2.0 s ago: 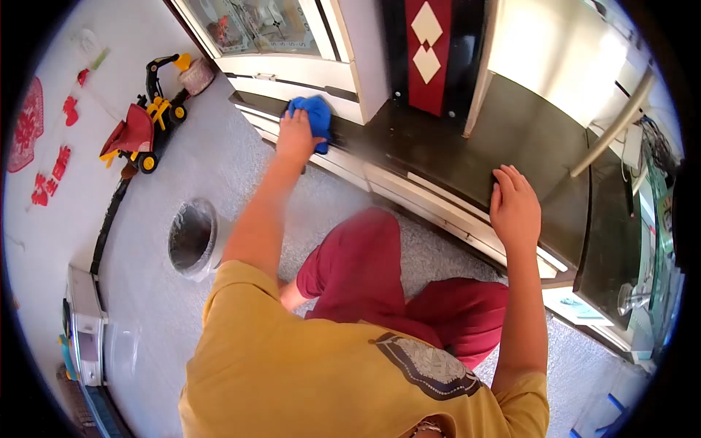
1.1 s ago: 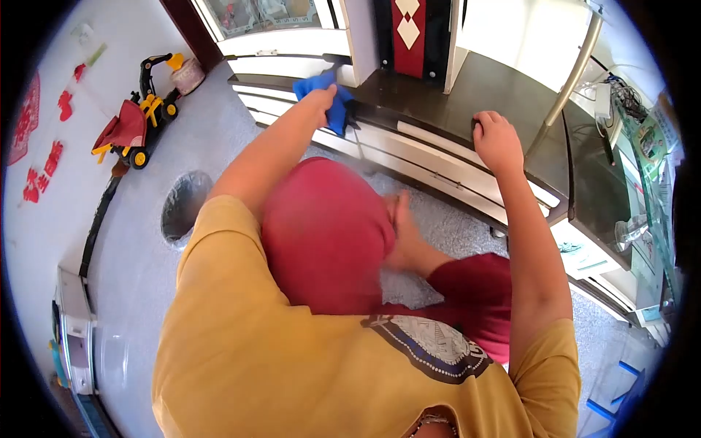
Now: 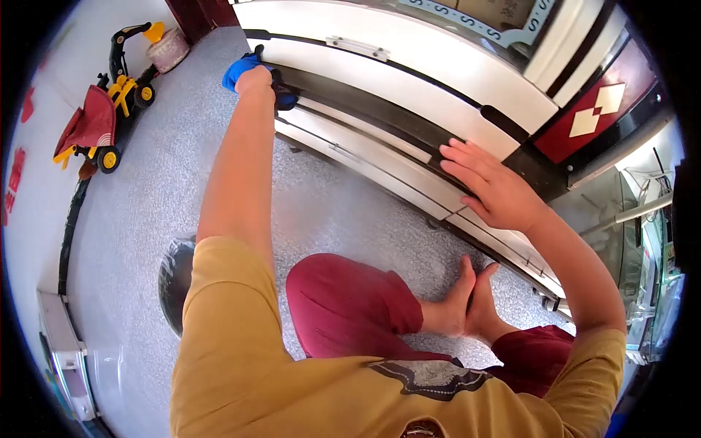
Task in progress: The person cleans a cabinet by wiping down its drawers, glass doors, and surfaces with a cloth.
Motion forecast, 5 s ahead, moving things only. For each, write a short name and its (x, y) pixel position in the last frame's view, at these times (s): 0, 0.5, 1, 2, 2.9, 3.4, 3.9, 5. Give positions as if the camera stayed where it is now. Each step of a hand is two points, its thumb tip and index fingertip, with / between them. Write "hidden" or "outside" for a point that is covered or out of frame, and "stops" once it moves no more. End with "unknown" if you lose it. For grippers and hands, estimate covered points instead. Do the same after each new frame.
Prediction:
blue and dark gray cleaning cloth: (254, 77) (310, 91) (339, 101) (271, 89) (327, 98) (255, 81) (305, 99) (260, 84)
left hand: (258, 72)/(259, 79) (328, 91)/(313, 109) (355, 100)/(356, 115) (281, 77)/(280, 90) (350, 90)/(342, 105) (264, 68)/(262, 78) (316, 91)/(302, 103) (266, 67)/(267, 80)
right hand: (469, 197)/(445, 164) (470, 191)/(445, 163) (468, 180)/(440, 153) (433, 170)/(422, 158) (449, 183)/(442, 166) (442, 187)/(421, 141) (441, 181)/(424, 144) (452, 173)/(439, 154)

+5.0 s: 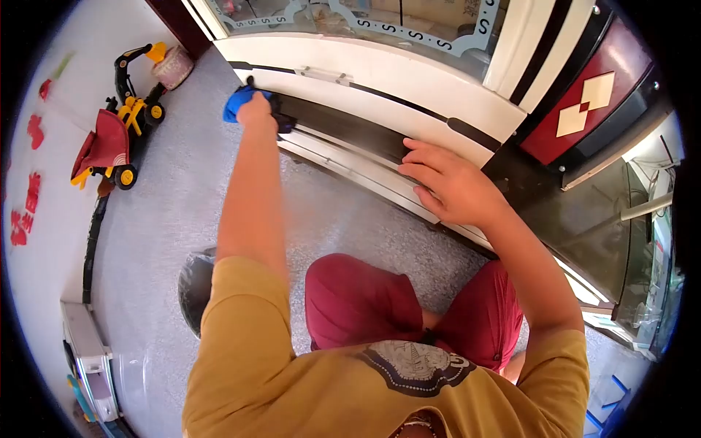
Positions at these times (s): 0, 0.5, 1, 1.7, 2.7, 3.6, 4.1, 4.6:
blue and dark gray cleaning cloth: (254, 106) (261, 109) (386, 153) (363, 146) (271, 116) (380, 163) (292, 118) (263, 110)
left hand: (256, 91)/(261, 102) (266, 98)/(265, 110) (412, 151)/(399, 146) (360, 119)/(372, 139) (268, 94)/(279, 105) (380, 133)/(389, 145) (286, 95)/(292, 111) (259, 91)/(264, 107)
right hand: (423, 187)/(407, 171) (424, 184)/(407, 169) (436, 173)/(421, 158) (431, 184)/(421, 173) (424, 179)/(412, 170) (427, 186)/(421, 182) stops

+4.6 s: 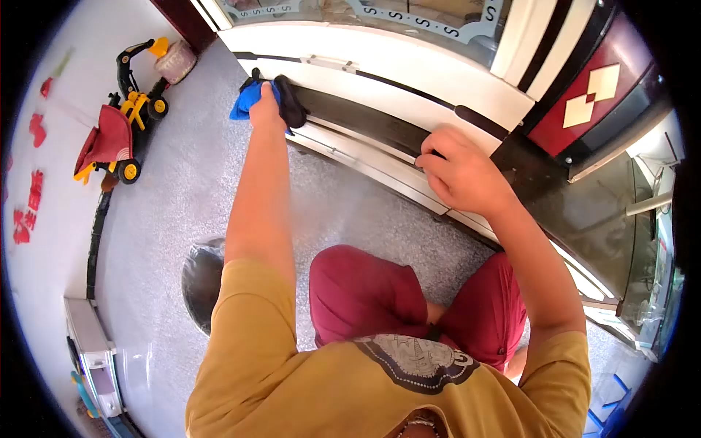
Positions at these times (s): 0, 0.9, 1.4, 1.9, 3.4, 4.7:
blue and dark gray cleaning cloth: (267, 101) (380, 146) (375, 139) (311, 112) (387, 121) (396, 121)
left hand: (264, 81)/(269, 98) (397, 132)/(383, 137) (393, 125)/(355, 132) (317, 91)/(295, 111) (421, 154)/(395, 112) (414, 159)/(395, 115)
right hand: (431, 172)/(430, 168) (433, 175)/(436, 175) (431, 175)/(431, 174) (430, 173)/(424, 169) (447, 167)/(447, 165) (442, 170)/(444, 169)

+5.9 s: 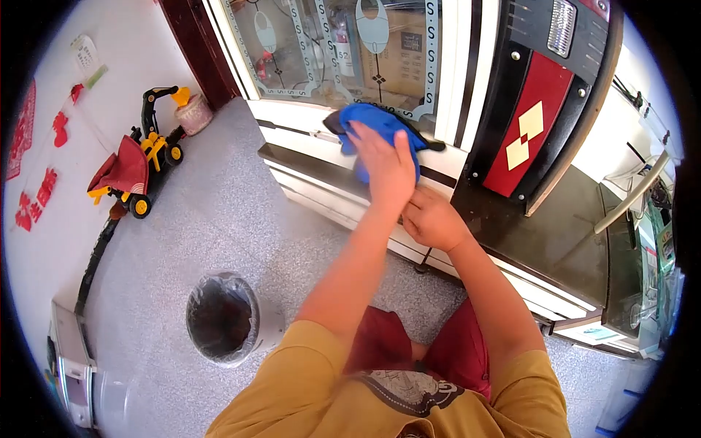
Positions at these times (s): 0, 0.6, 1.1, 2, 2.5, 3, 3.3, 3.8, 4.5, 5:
blue and dark gray cleaning cloth: (378, 134) (337, 116) (283, 115) (312, 149) (397, 182) outside hidden (471, 1) hidden (373, 16)
left hand: (402, 133)/(359, 124) (334, 90)/(311, 103) (278, 94)/(267, 99) (334, 151)/(331, 157) (405, 174)/(409, 178) (340, 148)/(361, 152) (332, 161)/(331, 156) (340, 167)/(334, 154) (429, 96)/(386, 55) (427, 102)/(384, 58)
right hand: (407, 218)/(402, 208) (407, 219)/(408, 216) (405, 217)/(408, 215) (405, 217)/(408, 216) (394, 241)/(410, 198) (516, 7)/outside unknown

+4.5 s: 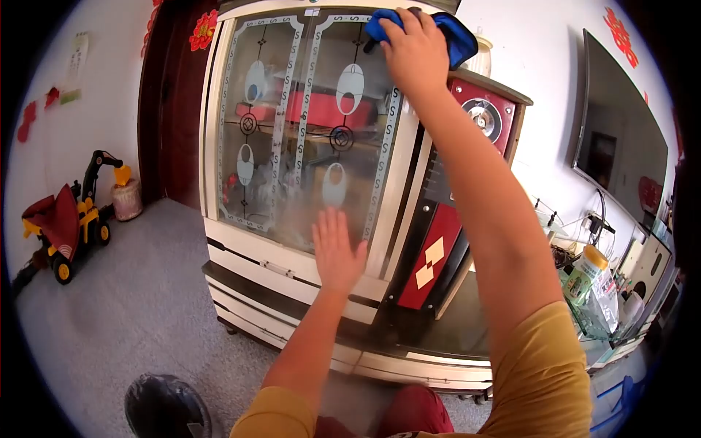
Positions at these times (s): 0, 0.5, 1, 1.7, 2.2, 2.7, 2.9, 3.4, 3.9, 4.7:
blue and dark gray cleaning cloth: (422, 35) (340, 184) (436, 51) (309, 257) (266, 160) (262, 196) (234, 142) (219, 178) (287, 211) (344, 252)
left hand: (363, 242)/(339, 211) (361, 246)/(337, 213) (360, 250)/(337, 216) (316, 264)/(299, 245) (277, 182)/(262, 151) (268, 218)/(257, 188) (239, 160)/(229, 130) (222, 199)/(216, 169) (289, 237)/(285, 201) (343, 286)/(354, 255)
right hand: (385, 42)/(384, 20) (331, 202)/(317, 190) (412, 66)/(405, 45) (321, 282)/(313, 243) (343, 333)/(332, 320) (344, 331)/(332, 323) stops

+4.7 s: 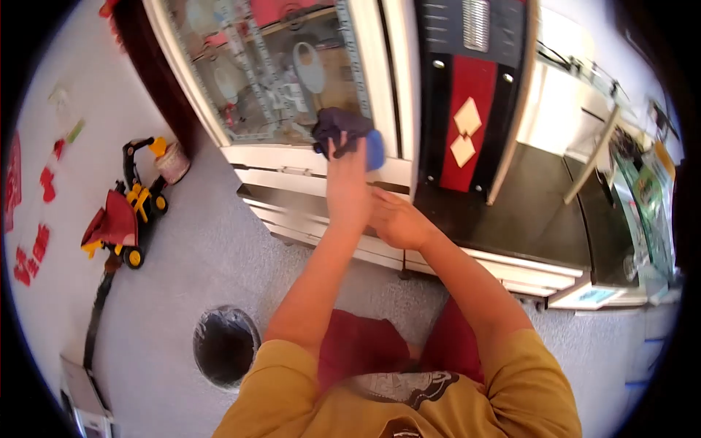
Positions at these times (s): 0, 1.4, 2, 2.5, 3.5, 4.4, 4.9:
blue and dark gray cleaning cloth: (348, 137) (406, 225) (371, 223) (362, 219) (395, 246) (366, 277) (367, 286)
left hand: (358, 175)/(360, 138) (397, 246)/(412, 239) (351, 252)/(361, 237) (366, 212)/(337, 212) (380, 278)/(365, 228) (331, 264)/(354, 254) (340, 273)/(349, 260)
right hand: (374, 224)/(362, 217) (411, 246)/(411, 222) (389, 235)/(384, 223) (392, 234)/(382, 220) (396, 218)/(389, 209) (392, 269)/(407, 237) (390, 263)/(389, 259)

